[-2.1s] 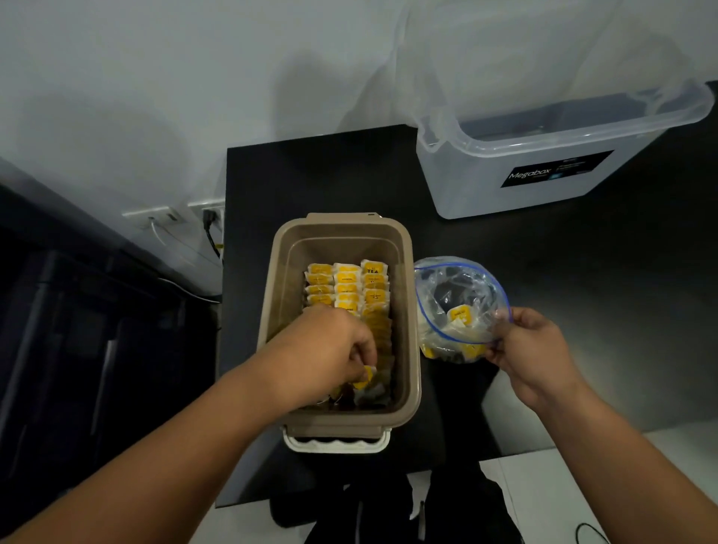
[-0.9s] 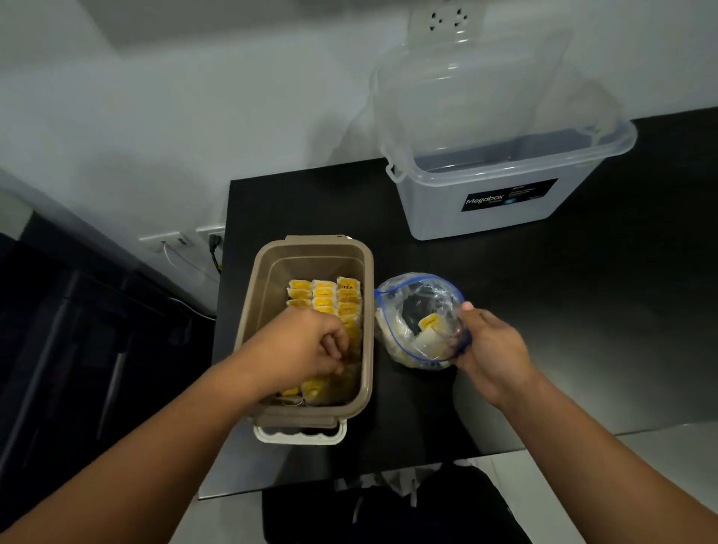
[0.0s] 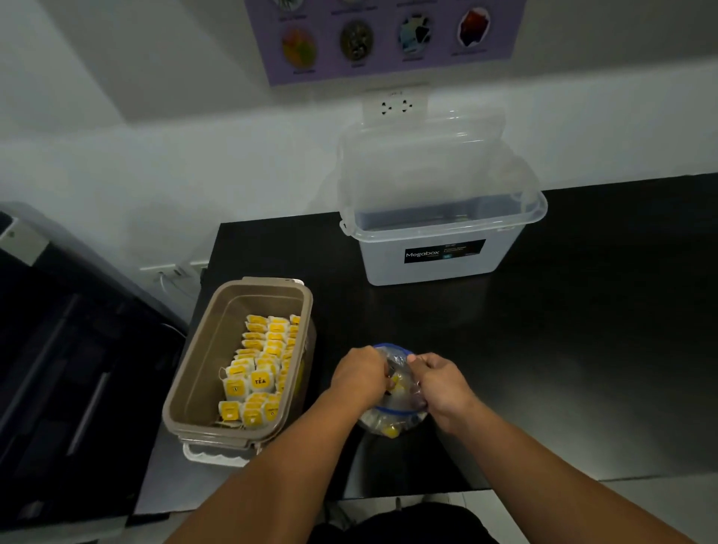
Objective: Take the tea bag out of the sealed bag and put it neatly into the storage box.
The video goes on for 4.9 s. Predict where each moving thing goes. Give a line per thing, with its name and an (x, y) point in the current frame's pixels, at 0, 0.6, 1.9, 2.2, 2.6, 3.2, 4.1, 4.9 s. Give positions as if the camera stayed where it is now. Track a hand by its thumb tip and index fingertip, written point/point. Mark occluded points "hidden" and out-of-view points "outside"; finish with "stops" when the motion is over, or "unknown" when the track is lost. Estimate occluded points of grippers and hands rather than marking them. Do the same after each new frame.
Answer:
clear zip bag with blue seal: (395, 393) (394, 381) (344, 369) (343, 374) (345, 375) (381, 394) (396, 385) (365, 359)
tea bag with yellow tag: (396, 382) (392, 369) (241, 415) (250, 413) (250, 413) hidden hidden hidden
tea bag with yellow tag: hidden hidden (352, 383) (351, 388) (353, 388) (378, 400) (384, 372) (266, 345)
left hand: (392, 382)/(384, 378) (386, 365)/(388, 371) (241, 406)/(247, 404) (250, 393)/(254, 395) (249, 394)/(250, 398) (374, 366)/(383, 365) (383, 370)/(386, 358) (261, 338)/(263, 329)
right hand: (407, 355)/(401, 368) (409, 341)/(405, 346) (366, 339)/(361, 347) (369, 350)/(363, 356) (374, 349)/(367, 357) (393, 353)/(389, 361) (407, 349)/(401, 355) (391, 327)/(385, 333)

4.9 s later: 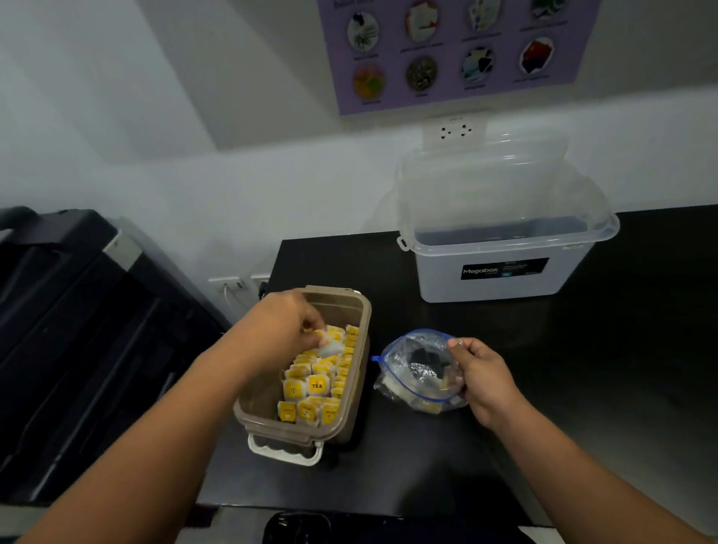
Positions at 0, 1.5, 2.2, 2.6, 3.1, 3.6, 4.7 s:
clear zip bag with blue seal: (421, 371) (417, 371) (441, 388) (447, 393) (446, 394) (433, 384) (415, 378)
tea bag with yellow tag: (330, 347) hidden (288, 405) stops
tea bag with yellow tag: hidden hidden hidden hidden (443, 396) (425, 344) hidden
left hand: (326, 339)/(327, 331) (280, 396)/(287, 397) (442, 370)/(448, 367) (445, 407)/(445, 393) (443, 390)/(446, 386) (422, 345)/(428, 325) (297, 367)/(299, 360)
right hand: (448, 341)/(441, 347) (444, 342)/(436, 348) (458, 351)/(451, 360) (459, 363)/(454, 369) (460, 362)/(454, 370) (452, 351)/(443, 356) (444, 352)/(436, 357)

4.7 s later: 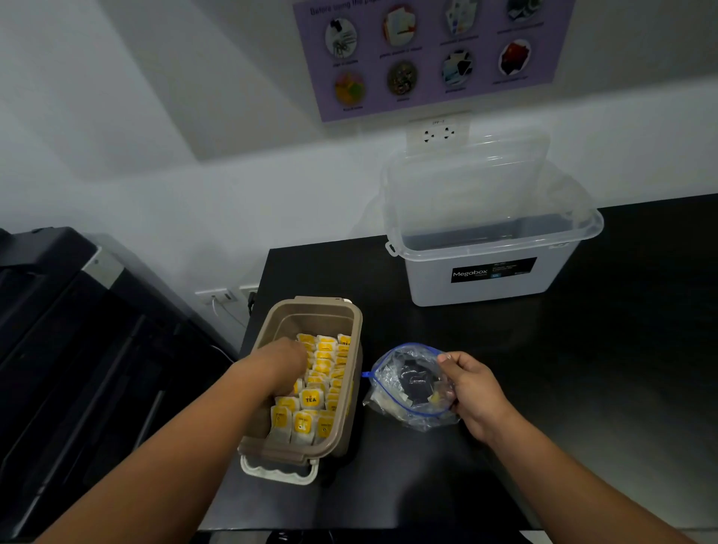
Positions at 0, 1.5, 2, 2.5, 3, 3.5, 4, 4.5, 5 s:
clear zip bag with blue seal: (411, 386) (427, 393) (432, 397) (441, 403) (414, 392) (408, 381) stops
tea bag with yellow tag: hidden hidden (448, 404) (437, 389) (351, 316) (325, 383) (321, 388) (318, 392) (314, 396)
left hand: (290, 381)/(291, 373) (434, 405)/(421, 392) (443, 411)/(430, 403) (437, 390)/(439, 375) (348, 310)/(352, 308) (327, 379)/(329, 381) (324, 408)/(333, 394) (325, 400)/(329, 391) (326, 387)/(325, 379)
right hand: (438, 357)/(430, 363) (446, 360)/(438, 365) (449, 360)/(445, 372) (452, 367)/(449, 378) (442, 362)/(438, 370) (432, 347)/(428, 353) (436, 351)/(429, 356) stops

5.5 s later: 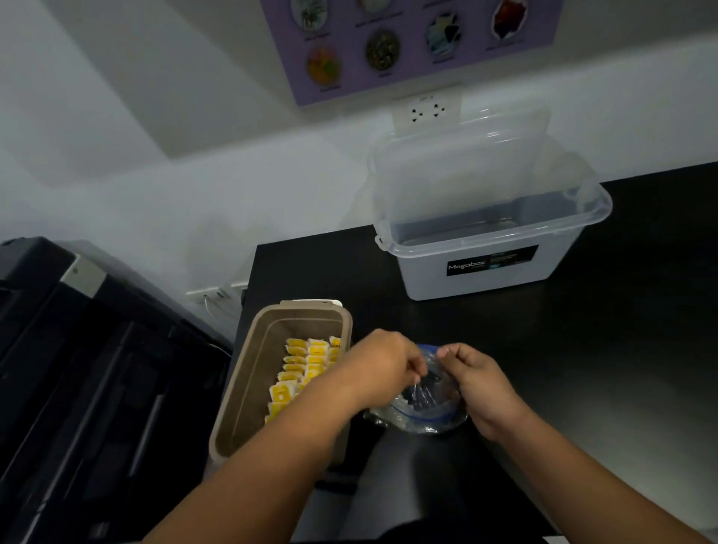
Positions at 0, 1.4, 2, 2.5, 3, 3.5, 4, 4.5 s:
clear zip bag with blue seal: (424, 395) (433, 389) (441, 387) (438, 384) (430, 375) (418, 376) (413, 380) (416, 361)
tea bag with yellow tag: hidden (426, 406) (441, 393) (426, 383) (406, 348) (304, 382) hidden hidden
tea bag with yellow tag: hidden hidden hidden hidden (424, 378) (417, 383) (412, 385) (415, 366)
left hand: (417, 374)/(427, 370) (413, 402)/(411, 384) (447, 402)/(432, 377) (424, 388)/(420, 382) (399, 333)/(401, 332) (304, 378)/(306, 380) (319, 408)/(329, 405) (322, 413)/(328, 411)
right hand: (436, 351)/(429, 360) (444, 398)/(450, 375) (446, 390)/(445, 375) (444, 384)/(444, 370) (433, 375)/(435, 362) (428, 382)/(431, 373) (430, 387)/(429, 380) (429, 371)/(435, 358)

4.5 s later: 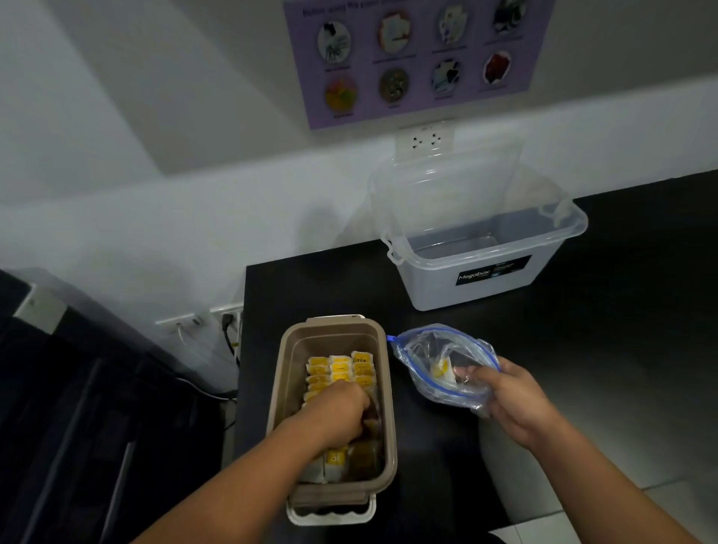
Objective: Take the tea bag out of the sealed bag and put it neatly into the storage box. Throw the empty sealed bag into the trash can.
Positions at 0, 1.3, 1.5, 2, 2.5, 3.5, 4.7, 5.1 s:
clear zip bag with blue seal: (444, 366) (479, 373) (481, 369) (471, 358) (439, 350) (435, 354) (455, 365) (533, 337)
tea bag with yellow tag: (443, 370) (476, 371) (483, 371) (479, 363) (383, 325) (345, 430) (343, 443) hidden
left hand: (363, 428)/(366, 425) (465, 378)/(457, 367) (475, 369)/(478, 369) (470, 361)/(468, 346) (379, 317)/(378, 312) (349, 444)/(352, 429) (396, 360)/(381, 331) (569, 405)/(491, 301)
right hand: (460, 373)/(459, 361) (482, 377)/(485, 363) (482, 372)/(484, 358) (475, 364)/(473, 345) (448, 358)/(447, 339) (446, 365)/(442, 346) (468, 375)/(463, 350) (539, 345)/(526, 310)

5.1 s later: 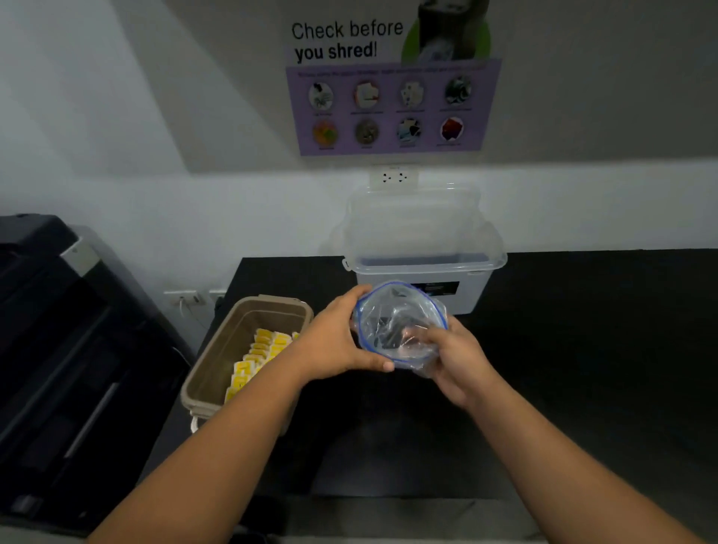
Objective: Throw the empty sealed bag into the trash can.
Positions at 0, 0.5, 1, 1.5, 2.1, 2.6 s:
clear zip bag with blue seal: (401, 325) (335, 379) outside outside outside outside
left hand: (397, 369)/(376, 292) (338, 389)/(326, 374) outside/(109, 534) outside outside outside
right hand: (407, 333)/(412, 310) (328, 402)/(316, 346) (136, 536)/(130, 510) outside outside outside

